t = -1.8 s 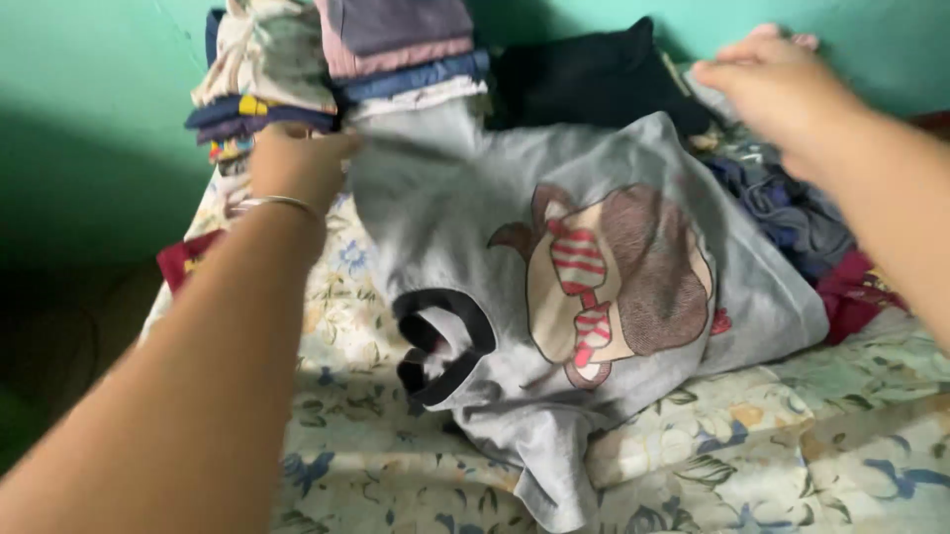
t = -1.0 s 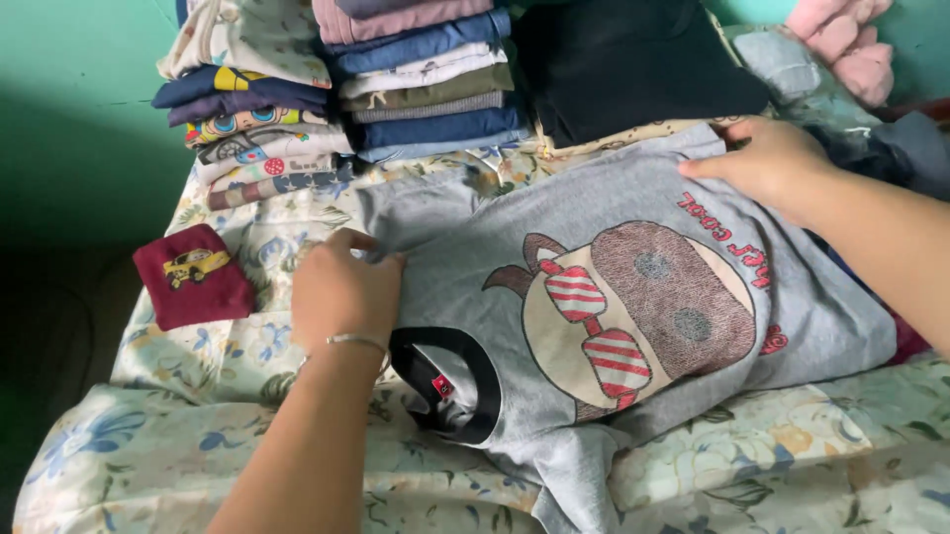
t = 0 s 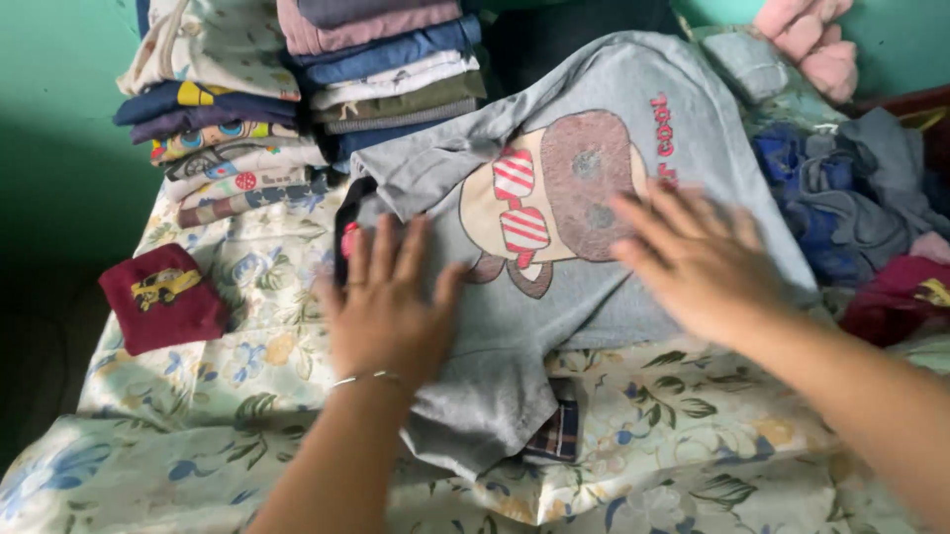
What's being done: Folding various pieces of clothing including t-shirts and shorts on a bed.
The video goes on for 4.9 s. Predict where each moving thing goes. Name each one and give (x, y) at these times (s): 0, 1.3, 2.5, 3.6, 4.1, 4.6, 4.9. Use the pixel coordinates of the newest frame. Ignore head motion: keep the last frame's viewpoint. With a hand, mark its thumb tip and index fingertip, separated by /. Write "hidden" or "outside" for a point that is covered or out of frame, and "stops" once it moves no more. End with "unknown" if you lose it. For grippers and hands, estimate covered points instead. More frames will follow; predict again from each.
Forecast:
gray t-shirt with cow print: (564, 237) (580, 222) (597, 309) outside (544, 252) (554, 277) (557, 281)
left hand: (467, 273)/(431, 211) (512, 320)/(478, 249) (421, 262)/(416, 242) (309, 109)/(321, 107) (370, 332)/(343, 337) (350, 341)/(337, 350) (357, 203)/(317, 230)
right hand: (622, 249)/(621, 197) (582, 300)/(573, 240) (672, 173)/(683, 158) unknown

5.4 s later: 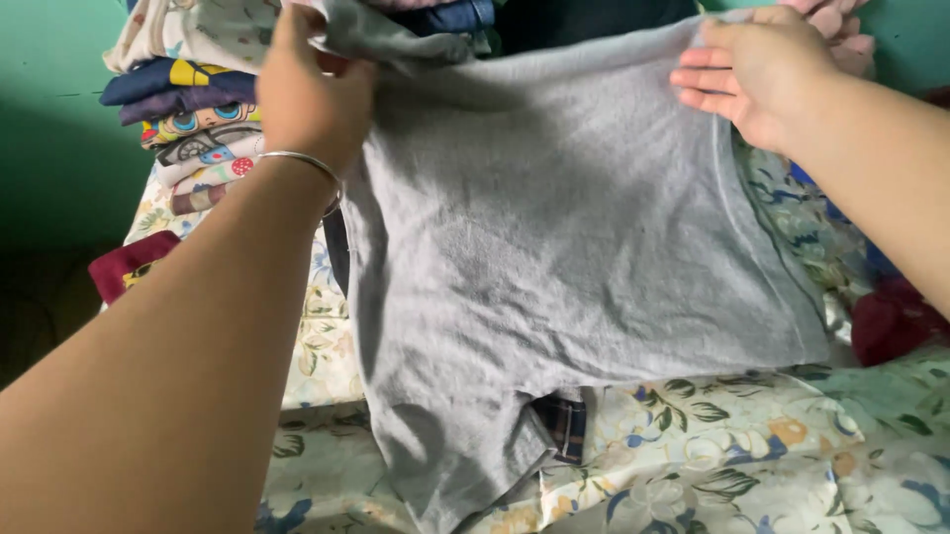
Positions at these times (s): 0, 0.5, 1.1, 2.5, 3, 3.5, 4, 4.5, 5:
gray t-shirt with cow print: (557, 230) (574, 240) (578, 250) (562, 207) (556, 208) (569, 226) (550, 257) (551, 272) (545, 272)
left hand: (355, 74)/(330, 33) (493, 252)/(462, 200) (416, 343)/(362, 380) (396, 292)/(376, 296) (413, 307)/(370, 281) (389, 326)/(370, 315) (389, 283)/(368, 294) (382, 329)/(344, 308) (476, 383)/(428, 302)
right hand: (709, 39)/(726, 28) (578, 256)/(569, 203) (756, 297)/(812, 255) (722, 202)/(726, 184) (728, 155)/(723, 161) (740, 233)/(735, 172) (725, 227)/(726, 179) (732, 247)/(758, 178) (643, 303)/(626, 243)

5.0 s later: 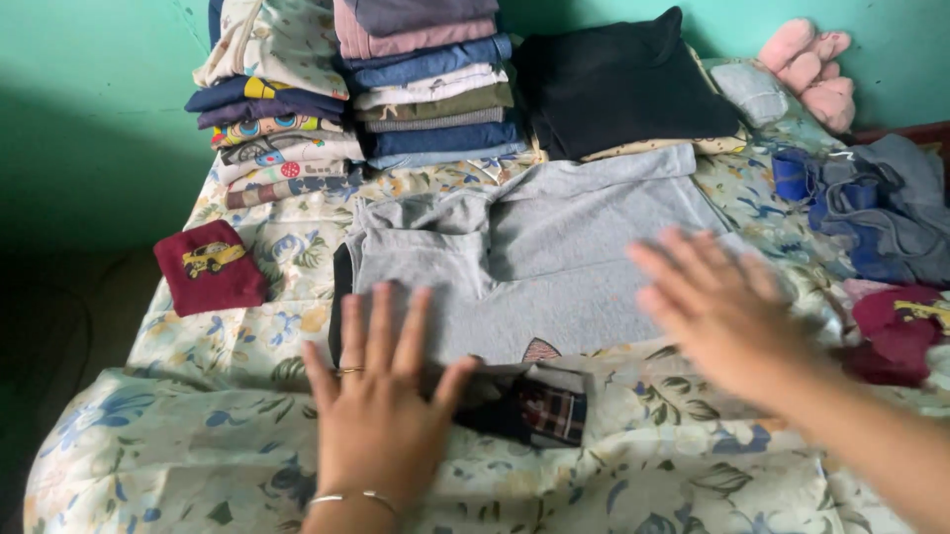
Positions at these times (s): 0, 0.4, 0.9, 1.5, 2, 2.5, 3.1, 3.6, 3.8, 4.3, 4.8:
gray t-shirt with cow print: (549, 264) (539, 265) (535, 259) (540, 266) (549, 264) (542, 262) (544, 273) (549, 280) (549, 281) (564, 279) (553, 288)
left hand: (479, 363)/(439, 282) (376, 296)/(352, 253) (342, 327)/(355, 281) (421, 323)/(392, 258) (381, 278)/(373, 231) (355, 200)/(347, 192) (366, 234)/(367, 229) (374, 251)/(352, 275) (377, 235)/(355, 251) (393, 231)/(350, 218) (400, 284)/(395, 234)
right hand: (639, 299)/(626, 245) (545, 263)/(546, 237) (507, 307)/(491, 283) (655, 258)/(647, 207) (675, 163)/(691, 159) (659, 161)/(674, 144) (698, 164)/(706, 149) (694, 190)/(707, 173) (690, 186)/(694, 149) (702, 210)/(716, 162) (649, 249)/(647, 198)

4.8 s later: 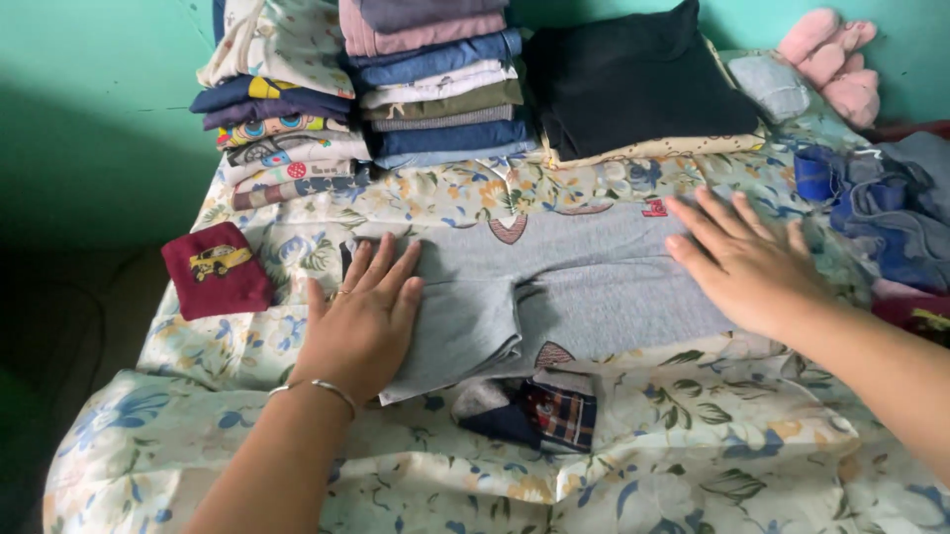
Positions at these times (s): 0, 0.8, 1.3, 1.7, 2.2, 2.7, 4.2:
gray t-shirt with cow print: (567, 289) (547, 292) (559, 282) (563, 286) (571, 279) (580, 279) (598, 289)
left hand: (412, 286)/(406, 235) (364, 233)/(402, 252) (437, 274)/(421, 219) (470, 283)/(439, 227) (495, 276)/(453, 221) (526, 253)/(518, 188) (565, 271)/(590, 228)
right hand: (666, 248)/(663, 196) (482, 232)/(476, 233) (479, 263)/(472, 215) (658, 227)/(660, 189) (691, 242)/(695, 197) (735, 255)/(754, 221) (756, 195)/(745, 115)

